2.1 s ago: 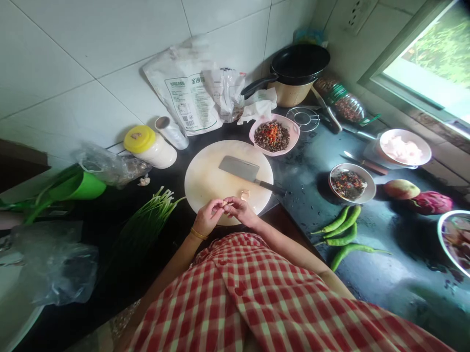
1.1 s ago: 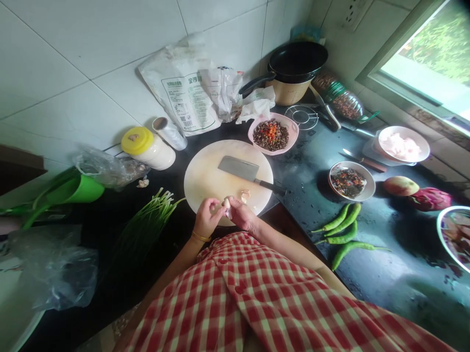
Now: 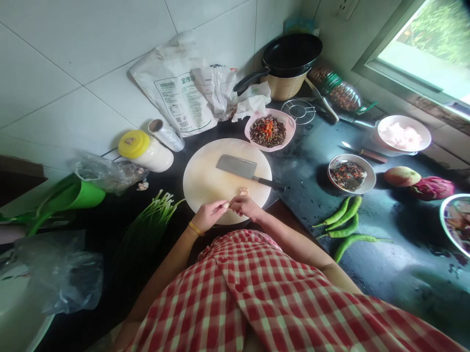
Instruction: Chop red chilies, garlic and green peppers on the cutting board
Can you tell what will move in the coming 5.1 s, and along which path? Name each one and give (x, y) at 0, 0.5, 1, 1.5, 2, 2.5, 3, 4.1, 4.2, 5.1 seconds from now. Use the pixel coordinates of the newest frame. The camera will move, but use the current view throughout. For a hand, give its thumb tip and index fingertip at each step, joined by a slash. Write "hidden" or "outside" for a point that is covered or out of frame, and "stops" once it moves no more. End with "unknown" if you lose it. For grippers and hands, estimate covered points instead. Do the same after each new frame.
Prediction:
garlic clove: (228, 204) (225, 202) (227, 202) (227, 203) (215, 187) (220, 185) hidden hidden hidden hidden
garlic clove: (243, 193) (243, 193) (243, 193) (243, 193) (243, 193) (243, 191) (225, 188) (219, 186) (219, 187) (225, 188)
left hand: (225, 209)/(228, 203) (224, 205)/(228, 198) (224, 206)/(228, 198) (226, 204)/(226, 199) (220, 189)/(222, 183) (242, 188)/(239, 189) (224, 188)/(221, 183) (216, 184)/(215, 183) (216, 184)/(215, 183) (223, 188)/(223, 187)
right hand: (232, 208)/(230, 209) (227, 203)/(227, 205) (229, 204)/(229, 206) (230, 202)/(230, 206) (258, 201)/(258, 206) (262, 196)/(259, 197) (227, 192)/(226, 194) (227, 190)/(225, 183) (225, 190)/(224, 186) (227, 189)/(224, 188)

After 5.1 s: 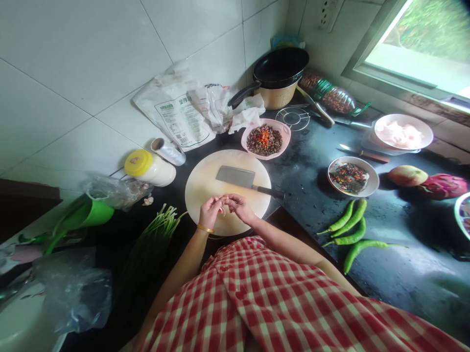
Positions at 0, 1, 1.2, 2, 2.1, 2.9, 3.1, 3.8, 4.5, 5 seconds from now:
papery garlic peels: hidden hidden hidden hidden hidden hidden hidden hidden (228, 207) (243, 208)
left hand: (222, 200)/(222, 199) (224, 203)/(222, 200) (223, 203)/(223, 202) (222, 204)/(223, 202) (222, 203)/(222, 203) (222, 207)/(225, 208) (224, 209)/(226, 210) (223, 206)/(222, 201) (222, 203)/(226, 197) (215, 200)/(220, 196)
right hand: (225, 201)/(223, 199) (225, 205)/(226, 204) (225, 206)/(225, 206) (225, 205)/(227, 206) (225, 206)/(226, 206) (226, 202)/(228, 204) (225, 202)/(227, 206) (226, 203)/(225, 204) (226, 205)/(228, 208) (243, 199)/(245, 201)

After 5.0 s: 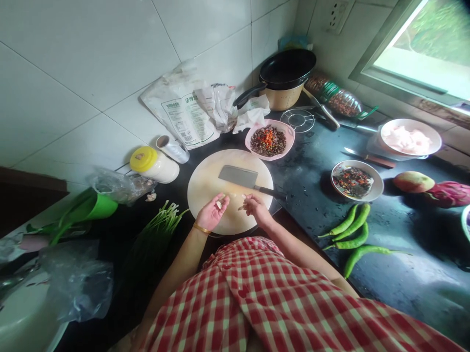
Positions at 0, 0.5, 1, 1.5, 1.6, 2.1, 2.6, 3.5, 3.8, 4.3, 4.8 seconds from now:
cleaver with black handle: (245, 179) (245, 179) (245, 179) (249, 179) (248, 180) (240, 180) (216, 205) (224, 200) (225, 203) (221, 196) (225, 191)
garlic clove: (219, 204) (228, 198) (228, 198) (228, 198) (228, 198) (230, 197) (226, 198) (226, 198) (226, 198) hidden hidden
papery garlic peels: (245, 207) (307, 184) (313, 188) stops
left hand: (217, 199)/(222, 194) (217, 197)/(221, 188) (254, 214)/(254, 211) (231, 193)/(231, 193) (222, 191)/(223, 190) (219, 194)/(224, 189) (199, 185)/(199, 180) (194, 190)/(198, 188) (192, 191)/(196, 189) (193, 192)/(196, 189) (194, 188)/(197, 186)
right hand: (245, 199)/(247, 201) (303, 183)/(303, 184) (295, 183)/(291, 178) (281, 194)/(277, 188) (273, 198)/(268, 189) (260, 195)/(256, 189) (241, 218)/(237, 211) (258, 203)/(256, 201) (257, 202)/(256, 200) (258, 196)/(255, 195) (257, 186)/(254, 186)

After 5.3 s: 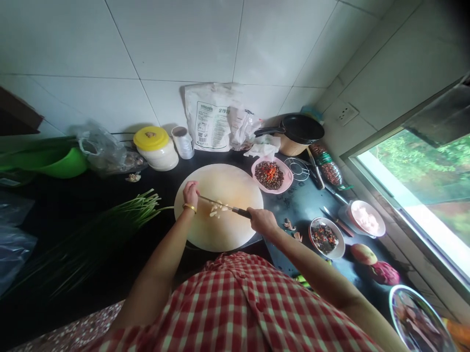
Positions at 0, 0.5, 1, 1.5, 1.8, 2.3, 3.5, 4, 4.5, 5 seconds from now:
cleaver with black handle: (225, 205) (217, 217) (212, 221) (219, 219) (219, 215) (220, 209) (215, 213) (215, 219) (217, 217) (219, 210)
left hand: (194, 187)/(197, 186) (189, 191)/(193, 190) (185, 196)/(188, 196) (187, 196)/(191, 195) (189, 192)/(192, 191) (189, 189)/(193, 189) (192, 185)/(195, 185) (188, 190)/(191, 191) (188, 193)/(191, 193) (186, 189)/(190, 189)
right hand: (251, 220)/(248, 217) (243, 232)/(241, 230) (242, 238)/(240, 235) (247, 229)/(244, 227) (248, 225)/(244, 223) (249, 218)/(246, 217) (234, 238)/(236, 232) (237, 238)/(237, 235) (246, 232)/(243, 229) (247, 220)/(243, 217)

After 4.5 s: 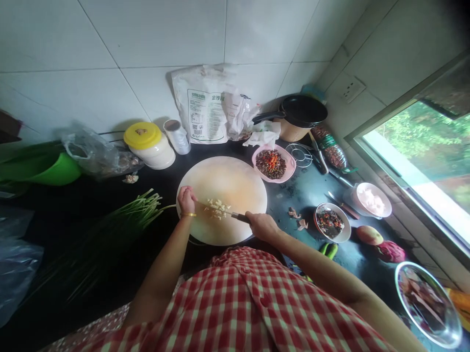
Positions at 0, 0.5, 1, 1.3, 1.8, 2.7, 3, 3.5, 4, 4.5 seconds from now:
cleaver with black handle: (221, 211) (222, 204) (222, 210) (222, 211) (222, 208) (222, 204) (224, 200) (225, 209) (223, 213) (224, 213)
right hand: (252, 224)/(249, 221) (252, 212)/(247, 209) (250, 218)/(247, 216) (251, 222)/(247, 219) (253, 220)/(249, 217) (253, 216)/(249, 214) (254, 212)/(250, 209) (252, 222)/(250, 220) (254, 224)/(251, 222) (252, 226)/(249, 224)

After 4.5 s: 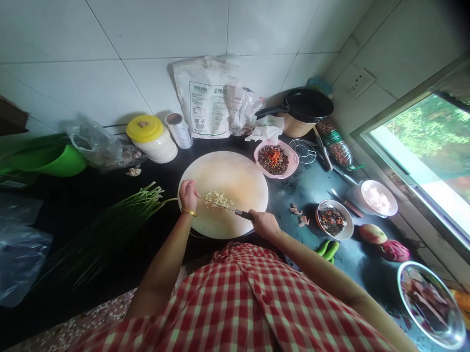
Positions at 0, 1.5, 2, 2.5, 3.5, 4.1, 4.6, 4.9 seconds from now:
cleaver with black handle: (224, 207) (227, 202) (219, 208) (221, 202) (228, 196) (228, 196) (219, 202) (223, 198)
left hand: (189, 185)/(193, 185) (192, 180)/(196, 180) (188, 183)/(192, 183) (193, 178)/(195, 178) (194, 175)/(197, 175) (198, 170)/(200, 170) (192, 175)/(196, 175) (193, 175)/(196, 177)
right hand: (252, 221)/(249, 219) (253, 215)/(250, 213) (249, 220)/(246, 219) (246, 218)/(246, 214) (257, 206)/(252, 204) (254, 209)/(252, 207) (245, 218)/(244, 216) (251, 214)/(248, 212)

